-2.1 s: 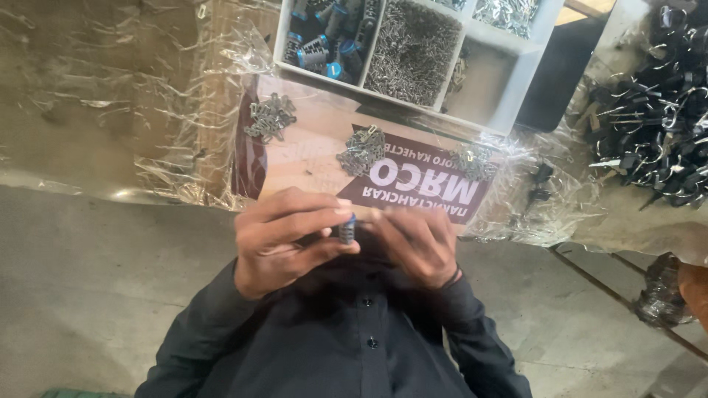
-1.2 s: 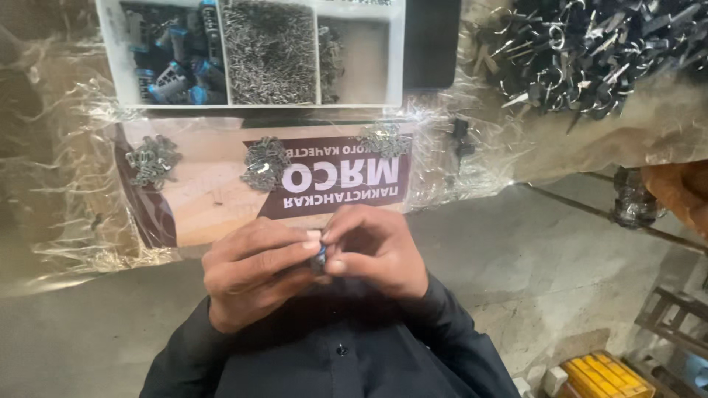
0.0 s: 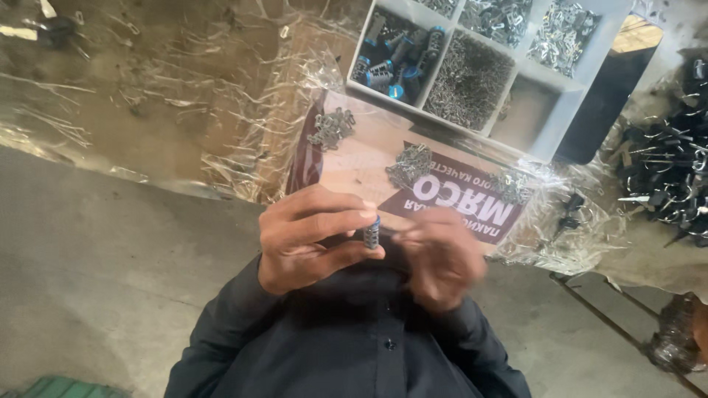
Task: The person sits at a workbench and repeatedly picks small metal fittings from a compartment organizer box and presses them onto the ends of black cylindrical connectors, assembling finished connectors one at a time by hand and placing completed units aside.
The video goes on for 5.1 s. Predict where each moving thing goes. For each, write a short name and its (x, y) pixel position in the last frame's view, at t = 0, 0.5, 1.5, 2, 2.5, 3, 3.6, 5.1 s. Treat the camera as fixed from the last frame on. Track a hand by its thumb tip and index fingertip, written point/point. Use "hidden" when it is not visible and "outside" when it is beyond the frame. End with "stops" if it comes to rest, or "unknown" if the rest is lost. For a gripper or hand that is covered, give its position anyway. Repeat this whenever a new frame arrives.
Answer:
grey lock cylinder with blue cap: (372, 232) (410, 254) (413, 239) (434, 237) (428, 239) (445, 250) (462, 268) (460, 267)
left hand: (379, 251)/(370, 214) (409, 271)/(413, 233) (411, 259)/(415, 220) (427, 260)/(439, 220) (425, 261)/(434, 220) (437, 273)/(450, 235) (450, 285)/(471, 249) (448, 279)/(468, 247)
right hand: (401, 234)/(408, 232) (420, 251)/(427, 255) (434, 216)/(477, 200) (417, 233)/(469, 202) (425, 254)/(468, 235) (473, 282)/(482, 277) (451, 274)/(467, 269) (459, 274)/(470, 276)

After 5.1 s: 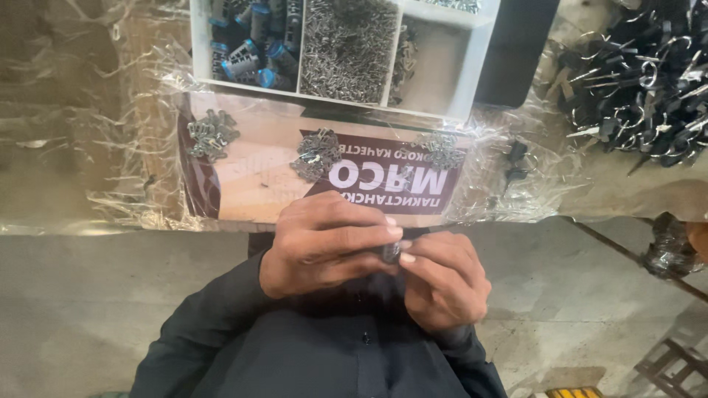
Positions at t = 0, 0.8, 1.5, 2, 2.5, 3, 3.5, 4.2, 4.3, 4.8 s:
grey lock cylinder with blue cap: (392, 251) (387, 238) (388, 243) (378, 237) (390, 245) (392, 254) (390, 250) (401, 224) (404, 223) (395, 226)
black-headed keys on a ring: (515, 163) (515, 163) (515, 163) (515, 163) (515, 163) (515, 163) (515, 163) (511, 188) (467, 221) (418, 225)
left hand: (386, 263)/(392, 230) (382, 256)/(390, 218) (381, 254)/(394, 226) (379, 256)/(380, 220) (385, 264)/(391, 229) (389, 269)/(388, 234) (385, 265)/(389, 230) (393, 234)/(403, 212) (397, 233)/(405, 210) (382, 237)/(390, 219)
right hand: (401, 252)/(409, 254) (400, 232)/(407, 236) (400, 237)/(410, 236) (389, 226)/(412, 195) (411, 246)/(422, 233) (410, 260)/(413, 255) (402, 265)/(406, 244) (501, 181)/(519, 173) (473, 219)/(482, 208) (411, 221)/(418, 211)

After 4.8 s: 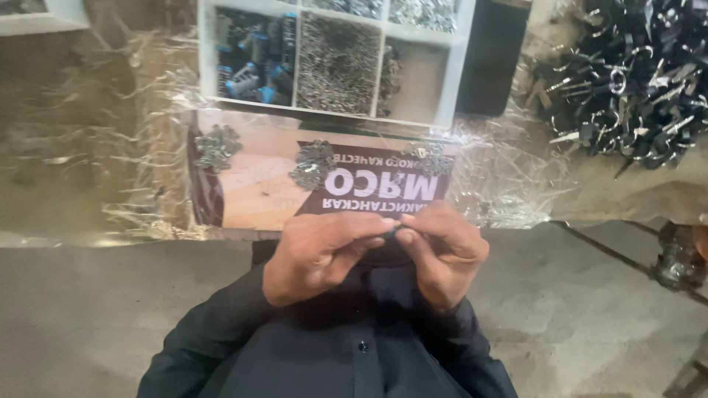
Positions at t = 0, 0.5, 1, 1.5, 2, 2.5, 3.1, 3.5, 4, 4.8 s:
grey lock cylinder with blue cap: (389, 232) (448, 29) hidden hidden hidden hidden hidden hidden hidden hidden
black-headed keys on a ring: (412, 230) (442, 44) hidden hidden hidden hidden hidden hidden hidden hidden
black-headed keys on a ring: hidden hidden hidden (555, 135) (510, 143) (517, 151) (510, 145) stops
grey lock cylinder with blue cap: hidden hidden hidden hidden hidden (245, 74) (336, 139) (385, 174) (333, 99) (332, 70)
left hand: (377, 242)/(383, 223) (317, 213)/(303, 187) (337, 199)/(330, 173) (391, 216)/(396, 182) (248, 80)/(254, 51) (247, 84)/(253, 61) (383, 202)/(385, 169) (369, 183)/(373, 144) (347, 116)/(329, 64) (332, 93)/(318, 38)
right hand: (405, 228)/(411, 218) (457, 70)/(454, 38) (587, 34)/outside (527, 181)/(526, 159) (509, 145)/(521, 132) (526, 180)/(546, 165) (391, 194)/(406, 183) (370, 183)/(392, 182) (369, 106)/(376, 89) (354, 49)/(360, 40)

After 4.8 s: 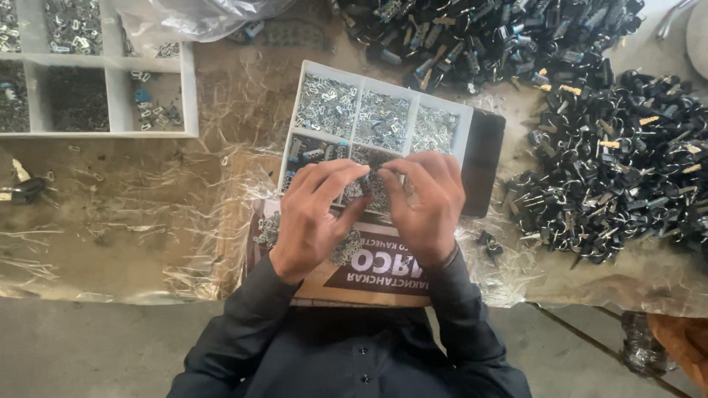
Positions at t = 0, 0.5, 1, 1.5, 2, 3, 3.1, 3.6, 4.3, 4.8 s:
left hand: (362, 199)/(361, 167) (366, 202)/(364, 170) (366, 200)/(367, 175) (370, 206)/(364, 178) (369, 207)/(367, 179) (373, 209)/(370, 181) (370, 209)/(369, 178) (365, 198)/(361, 167) (368, 203)/(367, 172) (368, 199)/(367, 167)
right hand: (382, 173)/(386, 167) (382, 184)/(383, 180) (376, 189)/(379, 184) (380, 189)/(378, 189) (381, 197)/(380, 191) (382, 194)/(384, 191) (388, 185)/(393, 176) (380, 183)/(380, 180) (378, 188)/(384, 177) (385, 176)/(387, 171)

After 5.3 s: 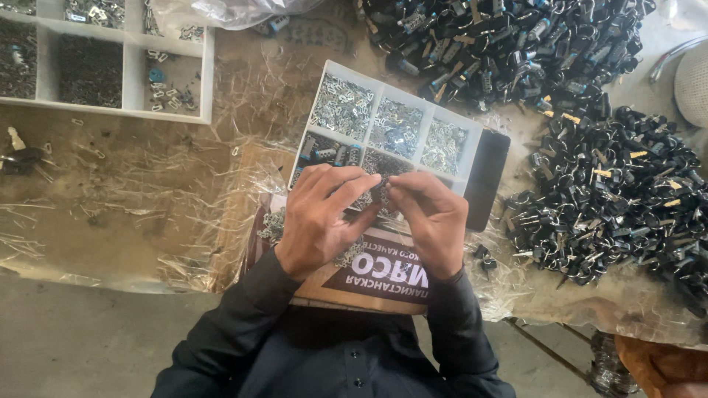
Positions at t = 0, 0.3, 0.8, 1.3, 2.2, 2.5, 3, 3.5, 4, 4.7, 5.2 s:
grey lock cylinder with blue cap: (378, 191) (379, 195) (377, 193) (375, 194) (376, 201) (366, 215) (328, 210) (318, 300) (376, 329) (379, 340) (233, 294)
left hand: (376, 205)/(374, 176) (380, 208)/(374, 179) (378, 208)/(373, 181) (377, 206)/(374, 177) (374, 210)/(373, 184) (365, 237)/(365, 200) (338, 234)/(323, 197) (325, 316)/(313, 279) (368, 342)/(379, 312) (370, 354)/(388, 327) (248, 310)/(222, 279)
right hand: (395, 192)/(393, 183) (393, 192)/(394, 181) (384, 197)/(393, 179) (398, 187)/(403, 184) (396, 194)/(400, 192) (378, 229)/(384, 204) (377, 281)/(389, 268) (347, 304)/(368, 276) (391, 321)/(398, 323) (382, 344)/(387, 327) (279, 285)/(294, 248)

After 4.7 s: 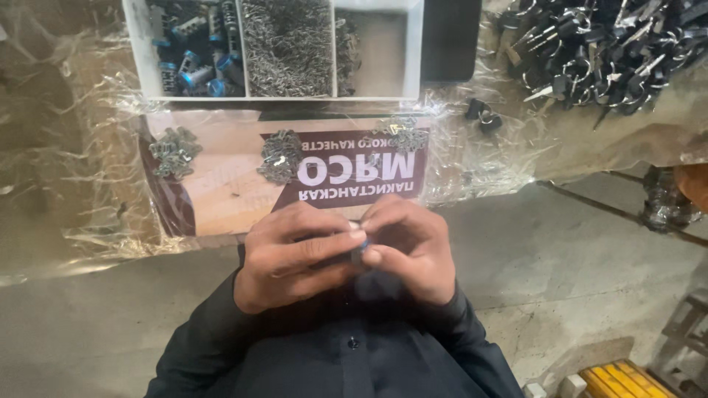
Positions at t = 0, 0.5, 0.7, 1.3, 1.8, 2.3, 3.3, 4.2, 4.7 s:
grey lock cylinder with blue cap: (362, 248) (144, 249) (161, 246) (300, 235) (331, 240) (335, 230) (344, 208) (366, 220) (374, 224)
left hand: (355, 266)/(359, 232) (177, 260)/(116, 236) (188, 259)/(131, 232) (307, 252)/(290, 215) (332, 256)/(326, 217) (347, 244)/(362, 220) (351, 227)/(337, 189) (366, 240)/(361, 201) (367, 242)/(373, 203)
right hand: (370, 251)/(371, 230) (228, 219)/(220, 170) (208, 214)/(212, 143) (333, 224)/(341, 226) (350, 230)/(361, 238) (363, 232)/(367, 223) (358, 215)/(386, 169) (395, 222)/(407, 217) (382, 222)/(392, 218)

